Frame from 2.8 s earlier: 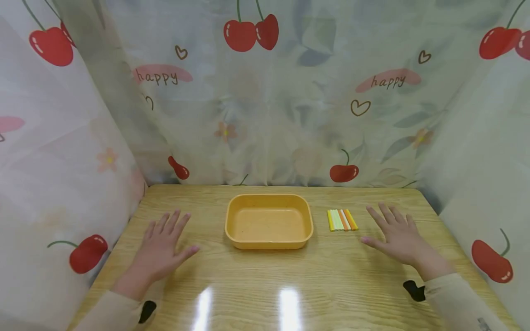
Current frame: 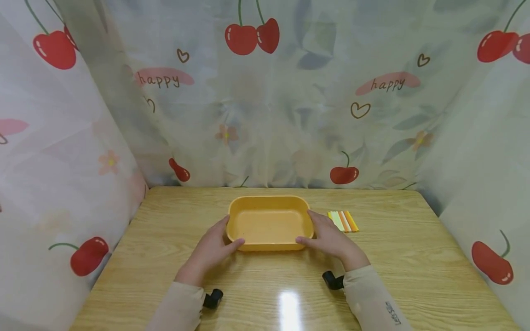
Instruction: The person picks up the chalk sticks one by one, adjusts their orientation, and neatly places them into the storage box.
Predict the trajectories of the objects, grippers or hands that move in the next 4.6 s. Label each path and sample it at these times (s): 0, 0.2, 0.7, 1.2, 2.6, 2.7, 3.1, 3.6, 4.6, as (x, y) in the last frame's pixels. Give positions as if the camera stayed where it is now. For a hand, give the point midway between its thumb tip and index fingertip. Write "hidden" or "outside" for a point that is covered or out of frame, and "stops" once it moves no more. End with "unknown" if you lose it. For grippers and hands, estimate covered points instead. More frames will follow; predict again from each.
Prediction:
right hand: (301, 222) (303, 221) (308, 220) (321, 210) (346, 204) (346, 205) (345, 210) (346, 212) (353, 210)

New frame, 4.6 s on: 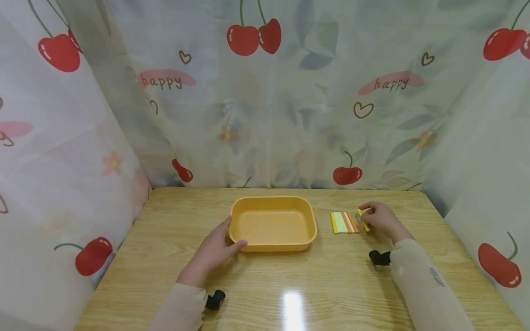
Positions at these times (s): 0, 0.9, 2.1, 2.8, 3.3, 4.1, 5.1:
yellow chalk stick: (364, 220) (358, 206) (295, 195) (265, 198) (251, 210) (248, 227) (241, 229)
right hand: (357, 211) (353, 196) (294, 184) (265, 189) (251, 201) (249, 219) (252, 213)

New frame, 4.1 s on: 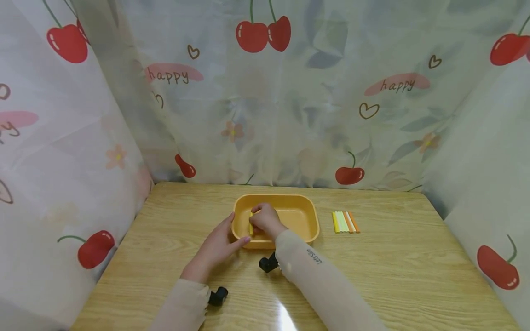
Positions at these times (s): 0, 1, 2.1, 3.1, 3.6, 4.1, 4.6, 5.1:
right hand: (252, 216) (255, 211) (300, 199) (354, 194) (353, 197) (351, 205) (348, 209) (348, 213)

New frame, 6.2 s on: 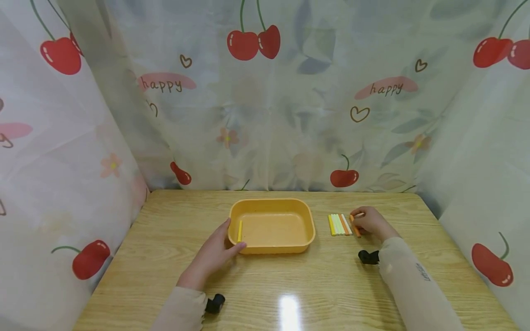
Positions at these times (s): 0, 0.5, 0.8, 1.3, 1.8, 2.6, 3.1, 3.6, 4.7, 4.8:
orange chalk stick: (355, 225) (357, 224) (355, 220) (349, 210) (332, 206) (275, 207) (255, 217) (249, 226) (243, 231) (243, 231)
right hand: (349, 217) (350, 215) (348, 210) (344, 199) (327, 194) (273, 197) (255, 208) (249, 216) (252, 215) (254, 212)

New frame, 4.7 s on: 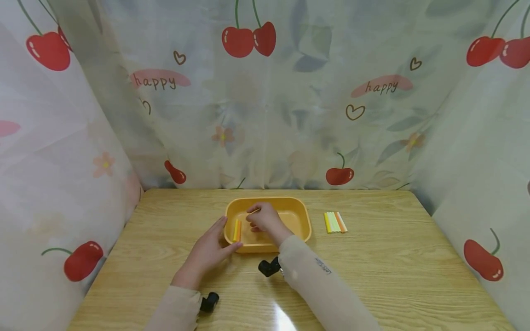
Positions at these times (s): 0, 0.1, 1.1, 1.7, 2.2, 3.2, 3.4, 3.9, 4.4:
right hand: (248, 214) (250, 211) (272, 198) (303, 192) (322, 195) (335, 202) (337, 205) (337, 210) (338, 212)

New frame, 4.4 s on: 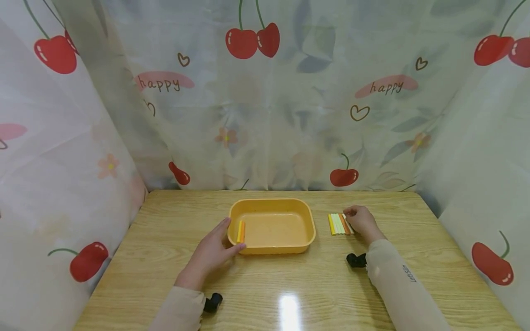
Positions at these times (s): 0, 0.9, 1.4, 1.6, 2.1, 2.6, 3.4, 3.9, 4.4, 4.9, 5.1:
white chalk stick: (349, 223) (352, 226) (351, 221) (350, 218) (341, 207) (318, 201) (276, 208) (260, 218) (254, 227) (252, 231) (247, 232)
right hand: (343, 213) (345, 217) (345, 211) (344, 207) (335, 195) (315, 190) (274, 198) (260, 208) (255, 219) stops

